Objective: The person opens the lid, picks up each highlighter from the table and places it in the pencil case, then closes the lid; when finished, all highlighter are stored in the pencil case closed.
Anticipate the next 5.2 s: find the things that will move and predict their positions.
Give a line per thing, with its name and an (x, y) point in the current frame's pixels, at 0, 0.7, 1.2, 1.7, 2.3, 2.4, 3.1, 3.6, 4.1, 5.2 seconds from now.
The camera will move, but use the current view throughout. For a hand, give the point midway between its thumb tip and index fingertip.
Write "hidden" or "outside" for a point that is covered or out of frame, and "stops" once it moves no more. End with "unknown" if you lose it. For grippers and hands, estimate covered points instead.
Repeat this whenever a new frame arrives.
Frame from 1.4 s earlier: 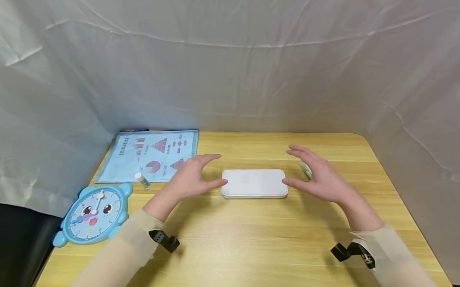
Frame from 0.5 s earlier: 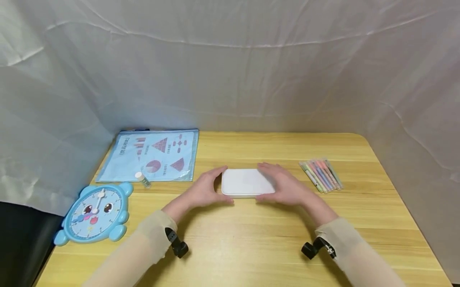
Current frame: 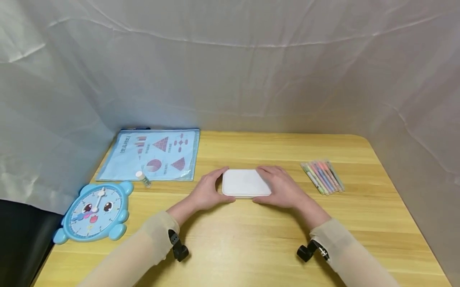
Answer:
white plastic pencil case: (254, 183) (254, 183) (254, 183) (254, 183) (254, 183) (255, 182) (255, 179) (255, 176) stops
right hand: (256, 183) (255, 185) (255, 184) (258, 180) (265, 170) (267, 169) (278, 162) (277, 154) (276, 148) (276, 148)

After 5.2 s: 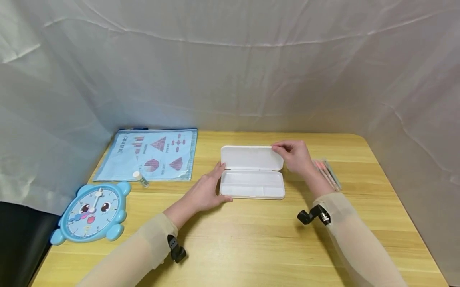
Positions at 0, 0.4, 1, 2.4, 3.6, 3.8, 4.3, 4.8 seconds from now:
right hand: (273, 147) (273, 148) (273, 148) (275, 148) (312, 169) (314, 176) (313, 182) (309, 185)

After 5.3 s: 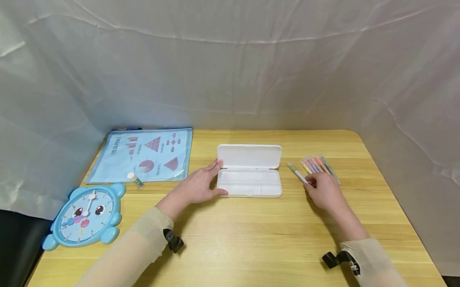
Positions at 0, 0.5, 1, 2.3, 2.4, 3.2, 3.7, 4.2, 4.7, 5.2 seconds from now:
green highlighter: (300, 175) (304, 168) (309, 152) (253, 169) (251, 171) (244, 180) stops
right hand: (306, 181) (312, 174) (318, 160) (264, 170) (261, 173) (252, 179) (252, 178) (254, 177) (268, 172) (291, 168)

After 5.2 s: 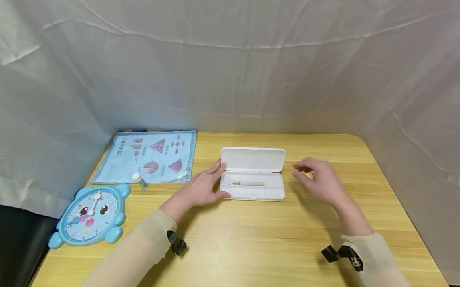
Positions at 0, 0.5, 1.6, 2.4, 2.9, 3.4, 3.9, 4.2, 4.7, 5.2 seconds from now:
yellow highlighter: (313, 181) (313, 181) (309, 181) (312, 169) (300, 152) (269, 162) (251, 171) (248, 176) (246, 180) (247, 182)
right hand: (294, 171) (313, 176) (316, 187) (319, 172) (310, 157) (279, 164) (261, 173) (257, 176) (255, 179) (254, 181)

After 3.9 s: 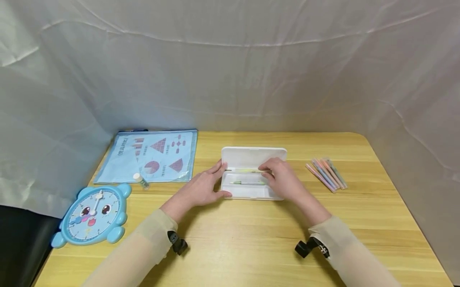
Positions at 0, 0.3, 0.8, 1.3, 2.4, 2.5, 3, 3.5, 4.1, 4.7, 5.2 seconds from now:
yellow highlighter: (252, 171) (249, 175) (247, 180) stops
purple highlighter with pink cap: (321, 178) (321, 178) (321, 178) (321, 178) (321, 178) (321, 178) (321, 178) (319, 176) (321, 177) (320, 169) (309, 153)
right hand: (262, 172) (258, 176) (256, 179) (255, 181) (293, 170) (300, 170) (323, 177) (328, 183) (328, 186) (332, 174) (320, 161)

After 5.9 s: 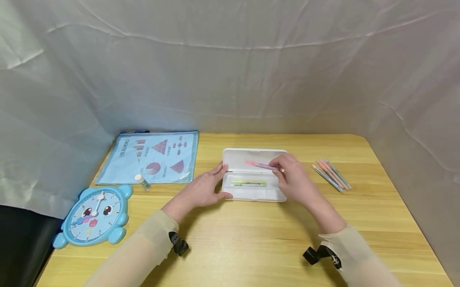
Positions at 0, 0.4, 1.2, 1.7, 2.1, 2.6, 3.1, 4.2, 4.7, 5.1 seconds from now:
purple highlighter with pink cap: (262, 166) (249, 174) (247, 178) stops
blue highlighter: (328, 179) (328, 179) (328, 179) (328, 179) (328, 179) (328, 179) hidden (329, 179) (325, 178) (322, 166)
right hand: (274, 168) (262, 175) (259, 179) (260, 180) (259, 179) (275, 175) (308, 170) (335, 186) (335, 183) (330, 172)

